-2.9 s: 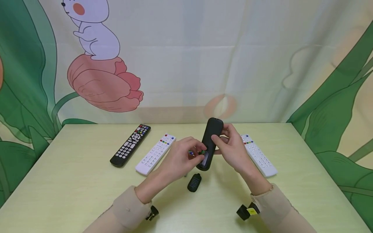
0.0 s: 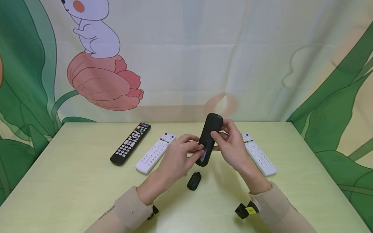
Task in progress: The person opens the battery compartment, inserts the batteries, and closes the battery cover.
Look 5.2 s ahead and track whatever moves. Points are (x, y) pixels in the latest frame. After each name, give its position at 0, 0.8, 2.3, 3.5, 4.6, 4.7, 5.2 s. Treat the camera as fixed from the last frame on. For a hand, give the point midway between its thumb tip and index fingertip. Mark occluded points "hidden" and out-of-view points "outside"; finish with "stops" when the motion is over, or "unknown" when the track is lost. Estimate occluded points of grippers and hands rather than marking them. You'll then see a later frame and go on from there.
green battery: hidden (202, 152) (202, 154) (209, 154) stops
left hand: (197, 148) (195, 142) (195, 144) (187, 141) stops

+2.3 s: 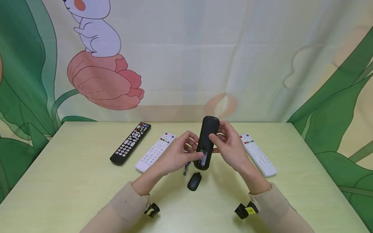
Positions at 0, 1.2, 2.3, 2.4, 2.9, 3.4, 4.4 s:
black remote with rounded ends: (206, 142) (214, 141) stops
green battery: (202, 155) (209, 154) stops
green battery: hidden (194, 149) (193, 148) (192, 148) (192, 145) (190, 143) (198, 145)
left hand: (195, 145) (187, 141) (185, 144) (185, 143) (185, 142) (184, 139) (191, 141)
right hand: (204, 128) (211, 128) stops

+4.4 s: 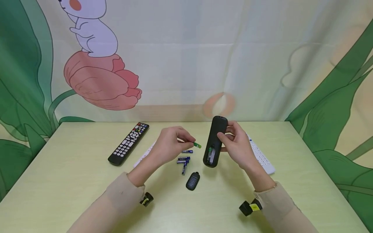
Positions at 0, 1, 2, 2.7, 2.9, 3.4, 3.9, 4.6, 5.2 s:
black remote with rounded ends: (215, 141) (214, 139) (217, 137) (214, 138) (214, 139) (212, 139) stops
green battery: (210, 154) (206, 153) (209, 148) (207, 151) (206, 151) (205, 151) (203, 150) (201, 151) (203, 153)
green battery: (196, 145) (205, 151) (210, 152) (209, 154) stops
left hand: (189, 141) (195, 146) (200, 155) (199, 146) (199, 146) (199, 146) (198, 146) (195, 146) (195, 148)

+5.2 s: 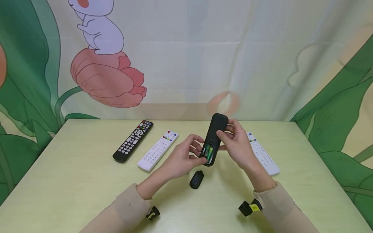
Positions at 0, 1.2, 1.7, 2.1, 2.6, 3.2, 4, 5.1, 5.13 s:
black remote with rounded ends: (214, 139) (222, 137) (223, 137) (223, 138) (223, 138) (223, 138) (222, 139) (214, 143) (214, 143)
black battery cover: (196, 179) (196, 179) (197, 180) (197, 182) (197, 183) (197, 184) (199, 176) (208, 159) (208, 159)
green battery: (207, 152) (216, 150) (216, 150) (216, 151) (216, 152) (217, 152) (215, 153) hidden hidden
green battery: (210, 153) (219, 152) (219, 152) (219, 153) (219, 153) (220, 153) (218, 154) (213, 153) (213, 153)
left hand: (199, 147) (195, 165) (195, 169) (195, 170) (195, 172) (196, 173) (197, 167) (201, 151) (201, 151)
right hand: (211, 126) (219, 124) (219, 124) (219, 125) (219, 125) (219, 125) (218, 126) (210, 128) (210, 128)

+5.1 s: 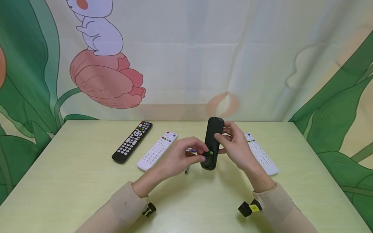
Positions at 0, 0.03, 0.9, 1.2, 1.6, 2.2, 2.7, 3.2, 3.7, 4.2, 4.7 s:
left hand: (200, 151) (200, 151) (200, 154) (200, 153) (200, 152) (200, 152) (200, 152) (200, 150) (199, 147) (199, 140) (197, 141)

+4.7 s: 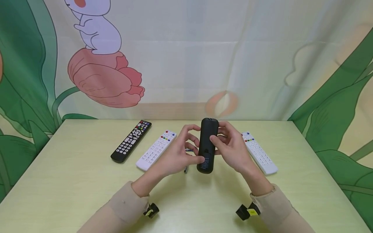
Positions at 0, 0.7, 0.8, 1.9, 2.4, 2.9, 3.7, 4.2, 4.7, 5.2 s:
black remote with rounded ends: (207, 145) (208, 143) (208, 143) (204, 139) (206, 138) (218, 144) (233, 154) stops
left hand: (196, 141) (197, 140) (197, 139) (199, 135) (196, 135) (188, 140) (172, 143) (163, 143) (161, 144) (159, 144)
right hand: (204, 130) (205, 129) (204, 129) (198, 132) (199, 132) (207, 135) (219, 144) (221, 146) (221, 147) (218, 145)

